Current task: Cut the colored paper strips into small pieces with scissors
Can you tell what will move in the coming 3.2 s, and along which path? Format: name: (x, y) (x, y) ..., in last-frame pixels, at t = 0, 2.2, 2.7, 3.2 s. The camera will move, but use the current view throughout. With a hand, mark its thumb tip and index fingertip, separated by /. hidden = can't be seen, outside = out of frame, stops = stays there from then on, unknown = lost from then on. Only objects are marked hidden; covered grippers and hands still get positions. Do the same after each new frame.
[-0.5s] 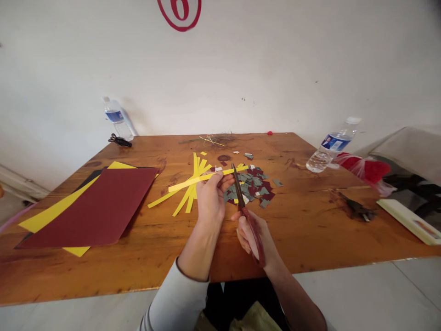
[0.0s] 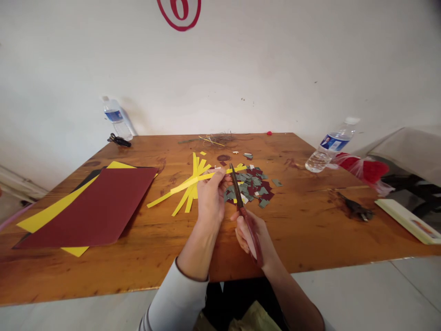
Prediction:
left hand: (228, 168)/(223, 172) (238, 179)/(234, 186) stops

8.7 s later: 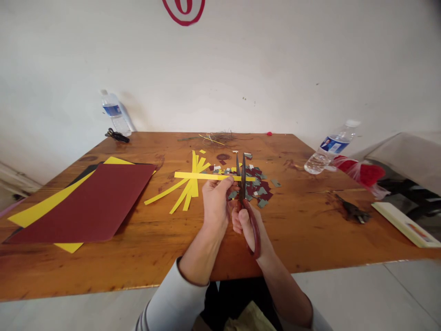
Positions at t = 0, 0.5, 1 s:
left hand: (235, 176)/(231, 179) (229, 175)/(225, 179) (227, 176)/(222, 184)

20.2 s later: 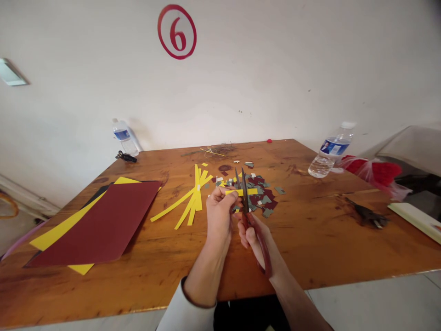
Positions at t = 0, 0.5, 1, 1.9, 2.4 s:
red-handled scissors: hidden hidden (247, 208) (243, 209) (229, 196)
left hand: (241, 192)/(231, 199) (241, 193)/(232, 199) (240, 187)/(231, 192) (233, 209)/(231, 198) (221, 191)/(223, 192)

